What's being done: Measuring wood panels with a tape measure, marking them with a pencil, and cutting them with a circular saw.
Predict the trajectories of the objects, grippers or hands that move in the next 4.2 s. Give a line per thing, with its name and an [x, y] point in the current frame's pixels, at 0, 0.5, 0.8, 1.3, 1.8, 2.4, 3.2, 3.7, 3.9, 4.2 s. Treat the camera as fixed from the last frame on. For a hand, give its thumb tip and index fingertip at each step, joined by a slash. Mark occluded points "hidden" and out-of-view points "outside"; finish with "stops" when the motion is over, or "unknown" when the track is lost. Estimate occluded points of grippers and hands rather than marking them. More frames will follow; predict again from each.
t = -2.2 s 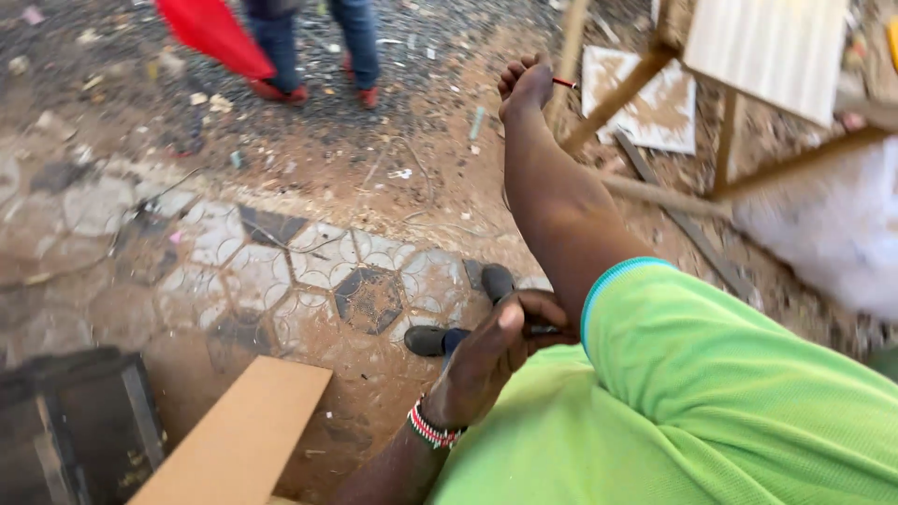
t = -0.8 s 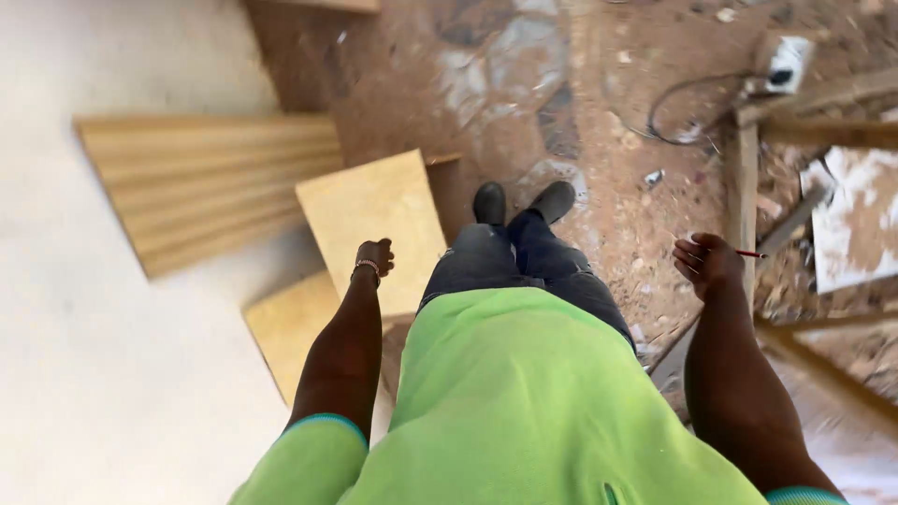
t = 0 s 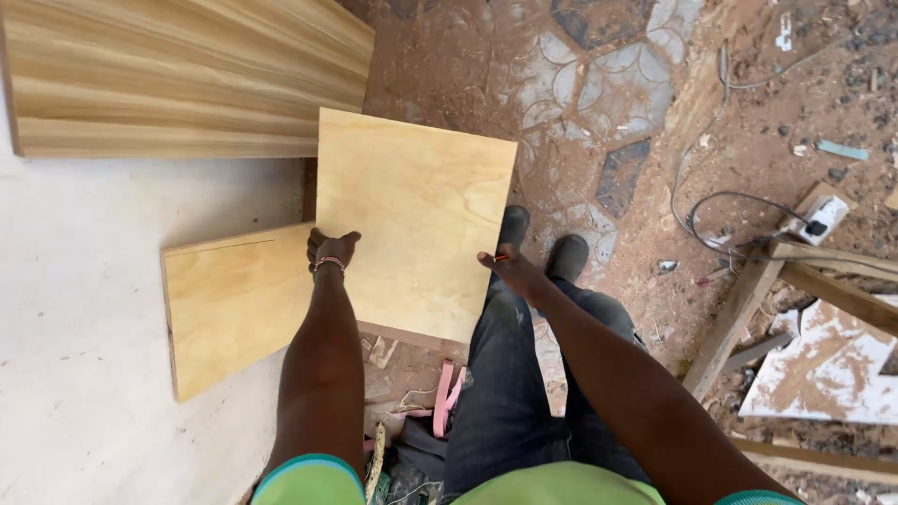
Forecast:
red pencil: [500, 258] [520, 279] [639, 352] outside outside outside outside outside outside outside
pale plywood panel: [414, 224] [434, 239] [463, 262] outside outside outside outside outside outside outside
left hand: [363, 229]/[315, 233] [344, 203]/[305, 216] [343, 140]/[311, 180] [762, 390]/[731, 336] outside outside outside outside outside outside
right hand: [483, 259]/[489, 255] [495, 263]/[515, 263] [568, 267]/[563, 259] outside outside outside outside outside outside outside

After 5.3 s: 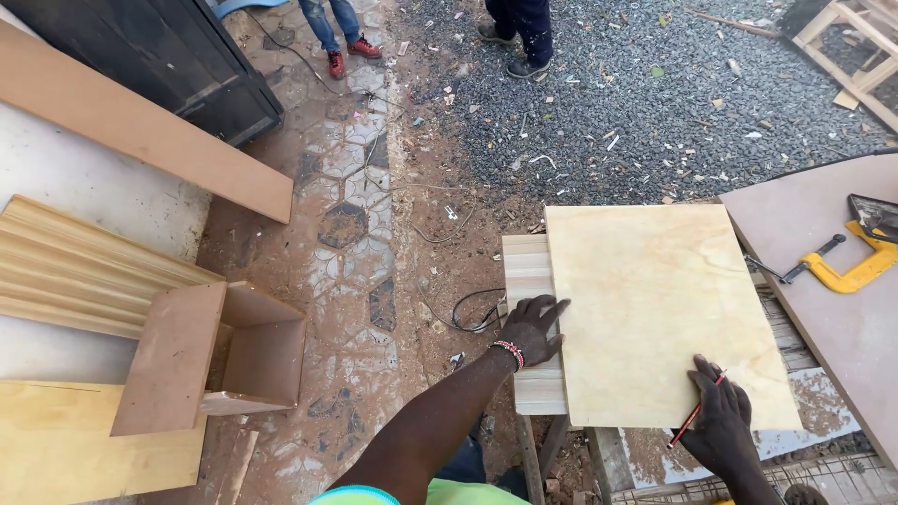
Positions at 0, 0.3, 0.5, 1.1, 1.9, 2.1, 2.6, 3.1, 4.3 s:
red pencil: [697, 408] [687, 397] [681, 393] [693, 390] [694, 394] [682, 390] [670, 393] stops
pale plywood panel: [662, 309] [654, 301] [647, 294] [647, 290] [658, 338] [646, 339] [634, 344] [632, 340] [624, 327]
striped laminate board: [533, 330] [533, 330] [533, 330] [533, 330] [537, 327] [528, 327] [515, 335] stops
left hand: [561, 340]/[565, 300] [555, 333]/[561, 300] [549, 352]/[558, 300] [558, 367]/[566, 303] [544, 327]/[521, 313] [531, 326]/[515, 318] [549, 387]/[549, 317] stops
right hand: [672, 436]/[688, 374] [663, 421]/[680, 361] [654, 419]/[676, 357] [661, 422]/[683, 357] [661, 414]/[687, 361] [643, 415]/[674, 361] [629, 412]/[664, 362] [633, 412]/[662, 362] [625, 412]/[659, 363]

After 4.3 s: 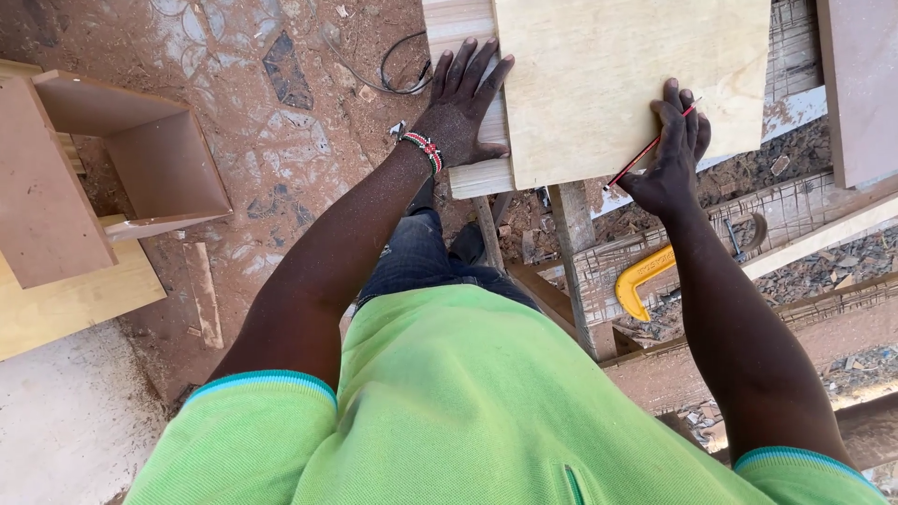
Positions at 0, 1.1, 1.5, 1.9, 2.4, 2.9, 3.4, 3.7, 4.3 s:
red pencil: [651, 144] [649, 145] [650, 148] [699, 215] [660, 254] [667, 293] [615, 260] [601, 255] [610, 235]
pale plywood panel: [631, 63] [624, 59] [625, 66] [666, 91] stops
yellow C-clamp: [648, 278] [648, 278] [648, 278] [648, 278] [670, 268] [647, 239] [600, 232] [588, 235] [598, 220]
left hand: [515, 157]/[508, 60] [513, 158]/[508, 59] [516, 159]/[508, 61] [499, 152]/[496, 53] [563, 115]/[561, 66] [645, 170]/[677, 132] [618, 166]/[637, 101] [638, 200]/[651, 159] [627, 175]/[668, 120]
right hand: [602, 172]/[651, 105] [599, 171]/[650, 106] [599, 176]/[650, 107] [681, 201]/[704, 214] [655, 244]/[662, 264] [639, 275]/[651, 259] [584, 243]/[590, 237] [576, 235]/[583, 229] [576, 221]/[589, 210]

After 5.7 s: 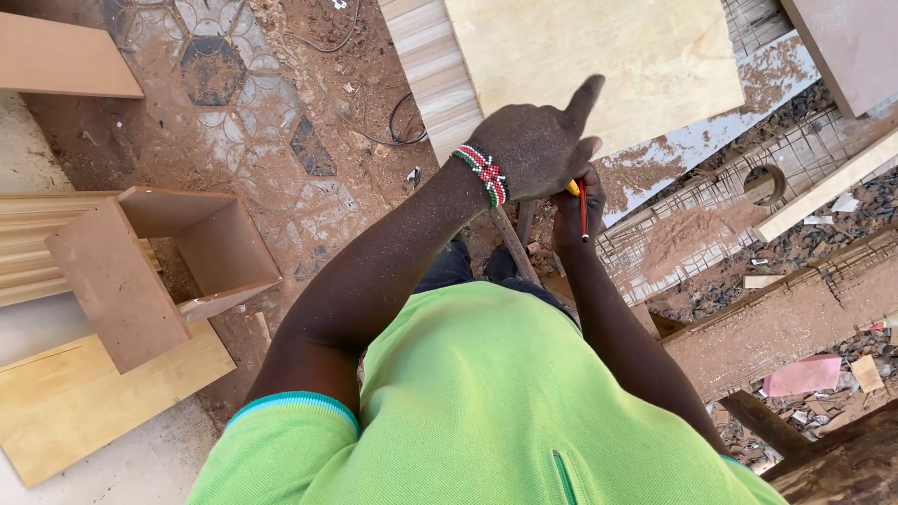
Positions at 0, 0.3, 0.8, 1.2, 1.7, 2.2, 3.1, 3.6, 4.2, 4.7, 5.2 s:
red pencil: [582, 210] [583, 210] [584, 208] [585, 208] [588, 206] [591, 213] [597, 215] [619, 201] [731, 75] [723, 79] [721, 80]
pale plywood panel: [596, 49] [596, 49] [596, 49] [596, 49] [596, 49] [596, 49] [596, 49] [596, 49] [595, 89] stops
yellow C-clamp: [572, 187] [566, 180] [570, 180] [571, 179] [569, 170] [566, 166] [579, 179] [573, 169] stops
left hand: [599, 148]/[598, 77] [574, 125]/[563, 50] [595, 128]/[575, 45] [588, 145]/[566, 59] [579, 177]/[599, 99] [560, 119]/[560, 101] [609, 149]/[610, 103] [520, 184]/[507, 117] [507, 200]/[505, 132] [507, 205]/[508, 135] [503, 208]/[508, 136]
right hand: [555, 189]/[563, 180] [549, 193]/[561, 182] [551, 192]/[562, 185] [554, 190]/[566, 180] [554, 188]/[567, 180] [554, 196]/[568, 187] [561, 197]/[573, 189] [595, 190]/[595, 180] [704, 67]/[739, 64] [706, 74]/[733, 64] [703, 74]/[732, 65]

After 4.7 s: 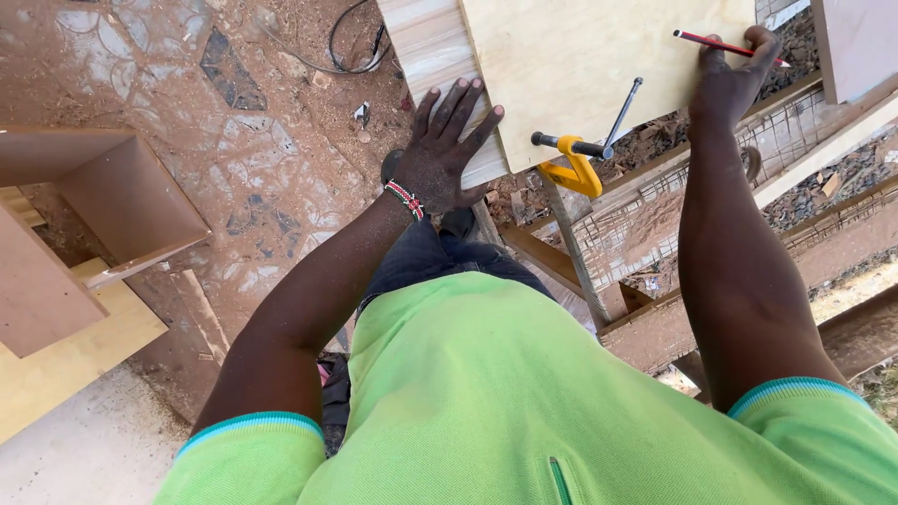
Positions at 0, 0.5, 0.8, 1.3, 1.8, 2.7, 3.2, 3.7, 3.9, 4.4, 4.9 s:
red pencil: [730, 49] [728, 50] [726, 51] [725, 50] [724, 49] outside outside outside outside outside outside
pale plywood panel: [603, 49] [602, 45] [600, 33] [602, 50] [603, 47] outside outside outside outside outside outside
striped laminate board: [441, 81] [441, 81] [441, 81] [441, 81] [441, 81] [429, 11] outside [424, 2] [425, 9] [425, 23] [430, 31]
left hand: [492, 187]/[501, 108] [487, 189]/[500, 110] [480, 194]/[500, 113] [483, 190]/[499, 111] [483, 189]/[499, 112] [474, 84]/outside [474, 40]/outside stops
right hand: [713, 40]/[745, 34] [710, 40]/[743, 34] [709, 40]/[742, 33] [711, 42]/[742, 34] [710, 42]/[742, 33] outside outside outside outside outside outside

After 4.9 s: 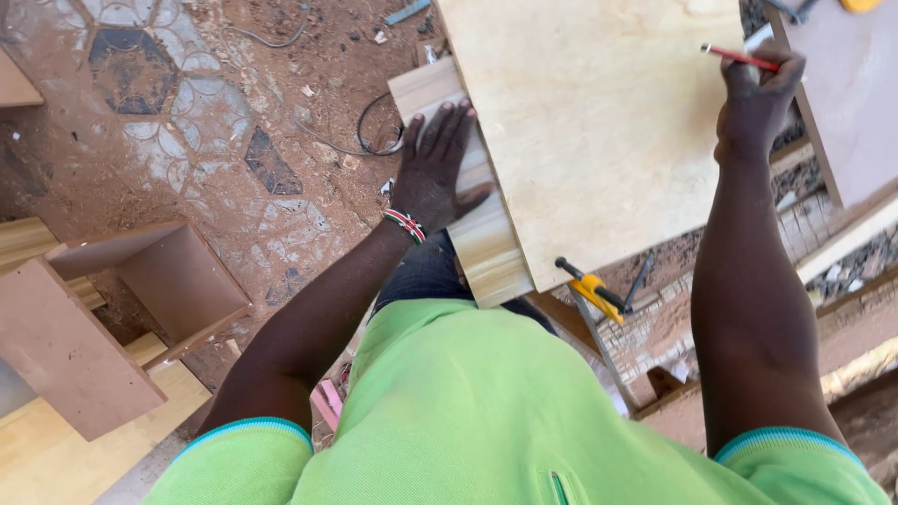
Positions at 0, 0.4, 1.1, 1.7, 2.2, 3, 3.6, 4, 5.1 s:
red pencil: [748, 60] [720, 334] [573, 310] [543, 310] [590, 331] [586, 327] [582, 331] [586, 334] [744, 187]
pale plywood panel: [596, 115] [646, 130] stops
yellow C-clamp: [596, 292] [596, 292] hidden hidden [596, 313] [591, 303] [583, 302] [593, 314] [611, 308]
left hand: [498, 184]/[472, 111] [563, 217]/[547, 188] [606, 286]/[625, 277] [634, 336]/[604, 332] [568, 344]/[562, 346] [633, 299]/[659, 267] [620, 284]/[627, 272] [617, 317]/[636, 317] [753, 215]/[749, 226]
right hand: [734, 61]/[760, 55] [699, 285]/[662, 279] [581, 270]/[565, 250] [578, 265]/[579, 245] [572, 298]/[581, 272] [573, 292]/[583, 273] [569, 294]/[571, 279] [577, 303]/[579, 287] [702, 227]/[696, 234]

